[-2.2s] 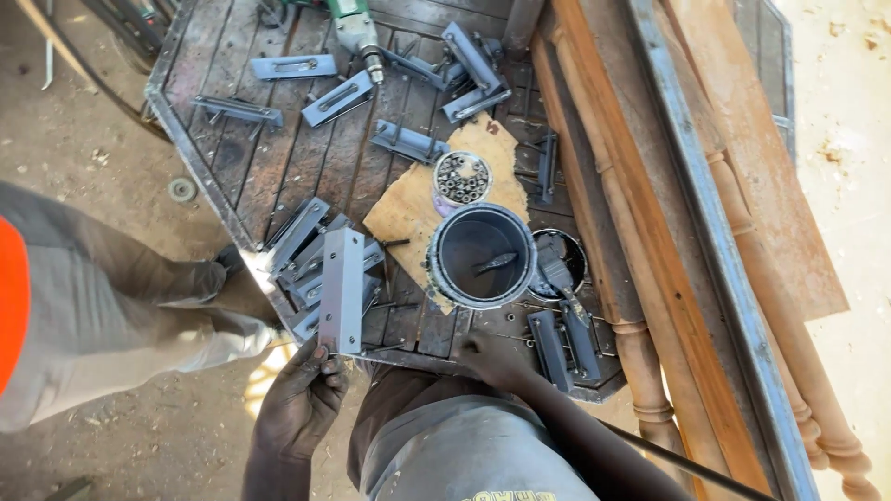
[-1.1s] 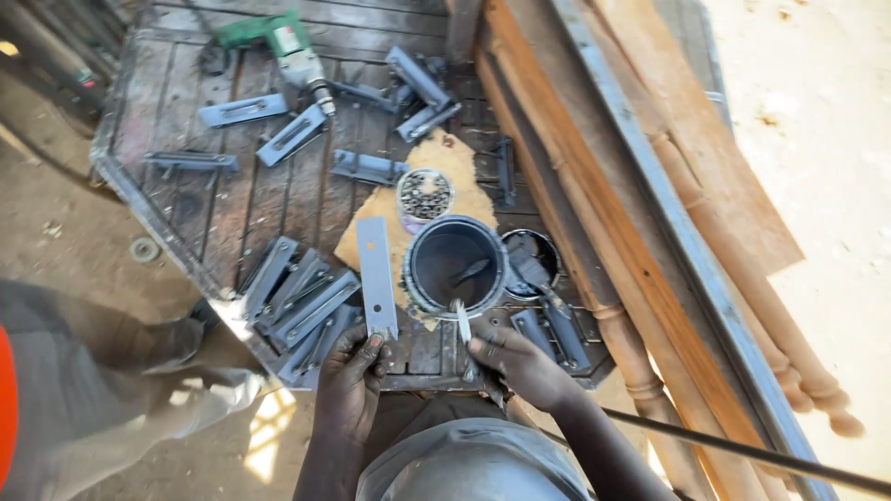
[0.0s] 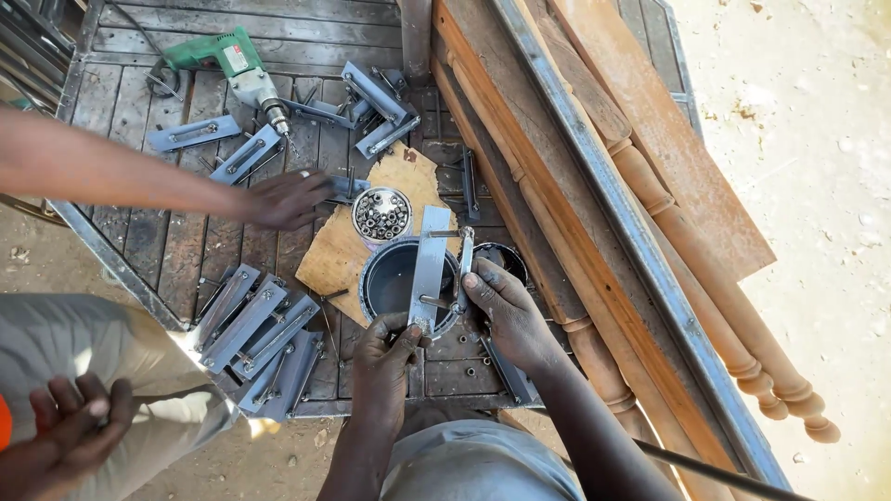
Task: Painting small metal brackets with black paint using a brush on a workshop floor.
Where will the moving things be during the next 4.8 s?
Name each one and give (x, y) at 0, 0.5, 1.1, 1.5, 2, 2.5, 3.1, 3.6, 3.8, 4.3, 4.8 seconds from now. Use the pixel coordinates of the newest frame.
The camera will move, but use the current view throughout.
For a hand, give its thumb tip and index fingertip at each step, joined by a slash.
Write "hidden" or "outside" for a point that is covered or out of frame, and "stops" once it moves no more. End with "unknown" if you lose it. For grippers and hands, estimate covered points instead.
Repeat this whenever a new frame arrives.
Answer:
grey steel angle bracket: (429, 270) (431, 261) (422, 275) (414, 275) (400, 289) (328, 357) (282, 396) (280, 376) (309, 355) (398, 319) (402, 310)
metal strip with two bolts: (465, 269) (469, 259) (455, 268) (447, 270) (399, 279) (323, 352) (271, 394) (260, 381) (291, 354) (383, 314) (386, 304)
metal strip with two bolts: hidden hidden hidden hidden hidden hidden hidden (332, 374) (375, 375) (448, 323) (448, 313)
left hand: (417, 330)/(415, 320) (418, 321)/(416, 310) (413, 332)/(410, 321) (406, 332)/(400, 313) (393, 345)/(391, 326) (314, 426)/(311, 403) (280, 469)/(282, 448) (277, 448)/(271, 439) (299, 423)/(294, 415) (374, 386)/(365, 384) (384, 379)/(383, 365)
right hand: (465, 275)/(471, 306) (470, 264)/(467, 290) (454, 270)/(462, 300) (444, 274)/(476, 262) (465, 267)/(478, 246) (367, 402)/(376, 407) (329, 350)/(315, 305) (357, 398)/(358, 405) (390, 405)/(395, 418) (450, 349)/(439, 355) (452, 341)/(438, 345)

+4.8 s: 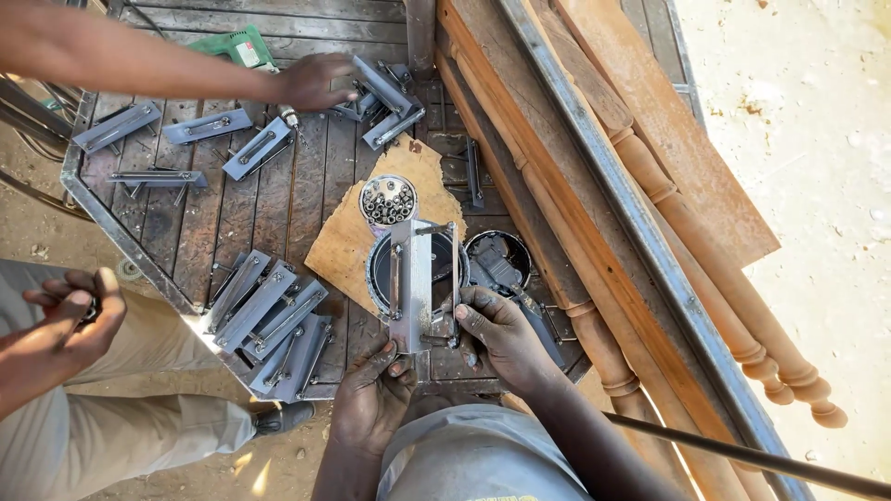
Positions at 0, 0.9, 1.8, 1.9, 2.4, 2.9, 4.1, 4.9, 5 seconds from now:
grey steel angle bracket: (411, 287) (419, 280) (439, 289) (436, 289) (438, 292) (440, 296) (438, 307) (439, 335) (442, 342)
metal strip with two bolts: (395, 281) (404, 276) (430, 283) (429, 282) (438, 287) (444, 289) (448, 297) (449, 328) (452, 334)
metal strip with two bolts: (455, 283) (462, 277) (456, 292) (454, 291) hidden hidden (459, 304) hidden hidden
left hand: (394, 353)/(393, 339) (403, 347)/(402, 330) (415, 352)/(415, 333) (417, 350)/(417, 334) (423, 346)/(430, 332) (423, 345)/(427, 334) (379, 332)/(408, 338) (398, 356)/(470, 345) (401, 361)/(475, 351)
right hand: (459, 308)/(445, 314) (462, 303)/(450, 307) (469, 289)/(475, 293) (472, 287)/(473, 289) (441, 282)/(441, 278) (439, 286)/(434, 284) (460, 301)/(444, 293) (465, 330)/(445, 327) (467, 334)/(446, 326)

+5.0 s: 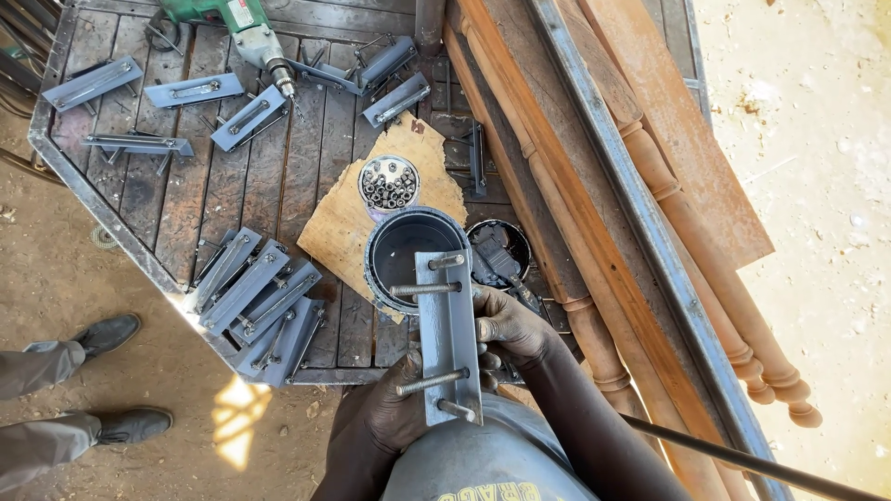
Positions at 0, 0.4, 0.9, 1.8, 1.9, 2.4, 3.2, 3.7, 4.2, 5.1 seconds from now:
grey steel angle bracket: (448, 338) (449, 348) (453, 340) (372, 287) (364, 287) (358, 295) (334, 290) (321, 295) (306, 297) (303, 291)
metal strip with two bolts: hidden hidden hidden (361, 289) (356, 288) (348, 298) (331, 296) (317, 302) (301, 316) (298, 310)
paint brush: (504, 263) (504, 263) (504, 263) (504, 263) (516, 264) (513, 263) (511, 239) (501, 199) (396, 225) (449, 223)
left hand: (406, 356)/(480, 347) (409, 361)/(482, 348) (423, 351)/(476, 332) (380, 310)/(377, 290) (372, 309)/(362, 290) (364, 313)/(358, 286) (350, 307)/(333, 292) (337, 311)/(325, 299) (312, 330)/(306, 321) (314, 322)/(319, 300)
right hand: (476, 332)/(453, 321) (474, 339)/(429, 324) (479, 326)/(420, 303) (496, 282)/(499, 274) (504, 301)/(508, 296) (500, 291)/(502, 294) (510, 252)/(520, 233) (509, 217)/(509, 205) (411, 240)/(420, 239) (484, 235)/(481, 227)

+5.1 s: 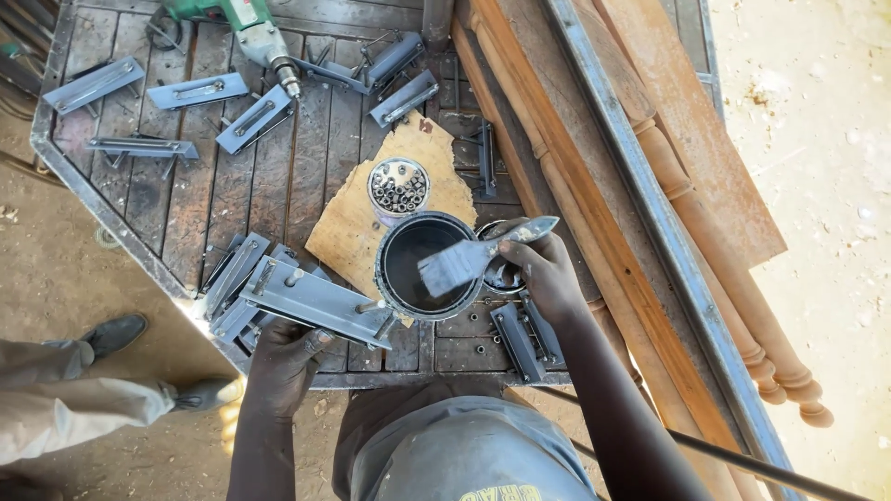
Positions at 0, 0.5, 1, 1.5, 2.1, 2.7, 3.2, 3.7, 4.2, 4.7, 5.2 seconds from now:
grey steel angle bracket: (317, 302) (335, 289) (346, 284) (342, 286) (337, 284) (284, 328) (265, 279) (288, 263) (316, 232) (345, 230) (337, 234)
metal strip with two bolts: (313, 321) (329, 306) (339, 301) (335, 303) (330, 300) hidden hidden hidden hidden hidden hidden
paint brush: (484, 255) (470, 279) (467, 275) (472, 282) (467, 279) (479, 286) (436, 267) (421, 258) (417, 231) (437, 216) (446, 212)
left hand: (329, 334)/(334, 310) (346, 314)/(343, 290) (355, 311)/(353, 285) (352, 312)/(349, 288) (346, 311)/(343, 289) (282, 347)/(298, 282) (269, 297)/(285, 252) (288, 277)/(309, 224) (300, 251)/(341, 205) (323, 239)/(357, 205) (320, 251)/(343, 230)
right hand: (502, 245)/(498, 236) (480, 267)/(478, 258) (472, 268)/(468, 258) (479, 276)/(470, 271) (478, 268)/(472, 261) (508, 279)/(500, 264) (453, 272)/(446, 256) (424, 262)/(421, 252) (422, 234)/(419, 222) (441, 223)/(445, 210) (444, 218)/(448, 204)

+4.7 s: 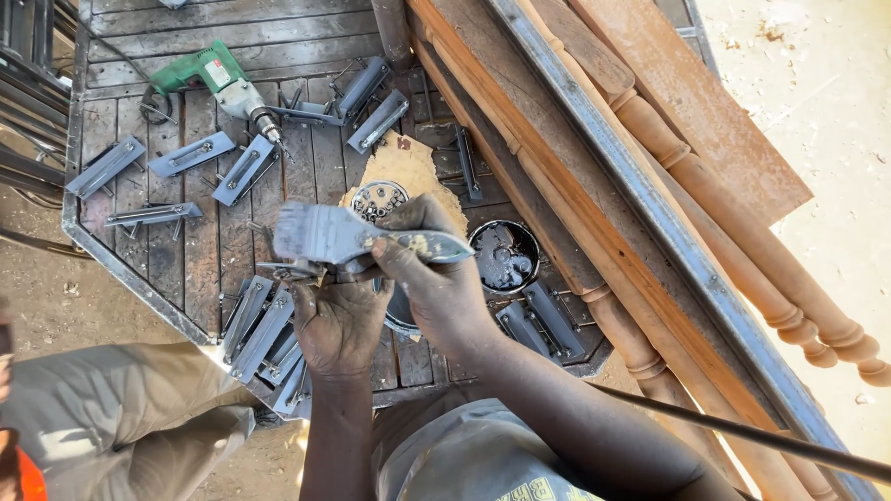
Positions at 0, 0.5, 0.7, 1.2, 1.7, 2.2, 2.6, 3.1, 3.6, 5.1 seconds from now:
grey steel angle bracket: (306, 264) (302, 268) (300, 266) (302, 271) (306, 269) (308, 277) (329, 287) (365, 362) (370, 383) (412, 154)
paint brush: (369, 241) (380, 233) (378, 237) (405, 219) (407, 227) (393, 302) (438, 282) (500, 270) (486, 273) (605, 252)
left hand: (286, 276)/(314, 238) (288, 287)/(306, 264) (292, 286)/(312, 264) (293, 291)/(311, 273) (299, 294)/(317, 268) (295, 291)/(319, 262) (319, 301)/(335, 278) (369, 374)/(372, 377) (371, 392)/(339, 366) (399, 132)/(395, 135)
right hand: (372, 247)/(377, 233) (376, 241)/(381, 226) (378, 243)/(379, 232) (406, 224)/(407, 211) (407, 237)/(408, 220) (400, 323)/(394, 322) (444, 293)/(447, 283) (500, 275)/(505, 267) (480, 277)/(481, 271) (613, 221)/(613, 225)

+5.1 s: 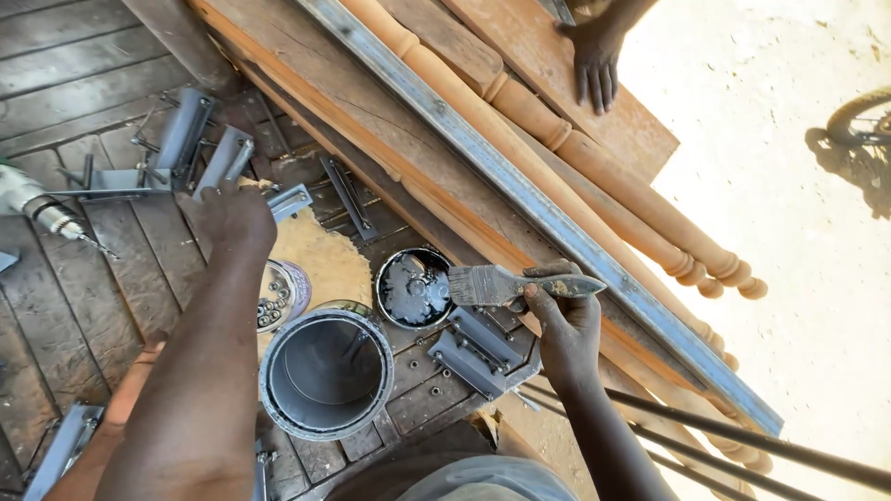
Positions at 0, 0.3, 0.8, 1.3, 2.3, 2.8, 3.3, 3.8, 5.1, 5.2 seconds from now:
grey steel angle bracket: (278, 207) (254, 222) stops
paint brush: (523, 287) (530, 285) (538, 324) (530, 341) (439, 290) stops
grey angle bracket with bolts: (466, 365) (466, 365) (466, 365) (466, 365) (466, 365) (468, 360) (457, 373) (445, 450) outside outside
left hand: (249, 203)/(247, 202) (423, 245)/(414, 258) (477, 379)/(454, 384) (466, 378)/(452, 376) (408, 425)/(408, 423) (412, 424)/(408, 420) (406, 453)/(401, 444) (428, 447)/(474, 433) outside outside
right hand: (527, 283)/(528, 285) (540, 285)/(540, 285) (556, 336)/(557, 334) (547, 355)/(547, 350) (468, 395)/(475, 352) (480, 385)/(484, 366) (466, 406)/(482, 371) (464, 464)/(449, 459) outside outside

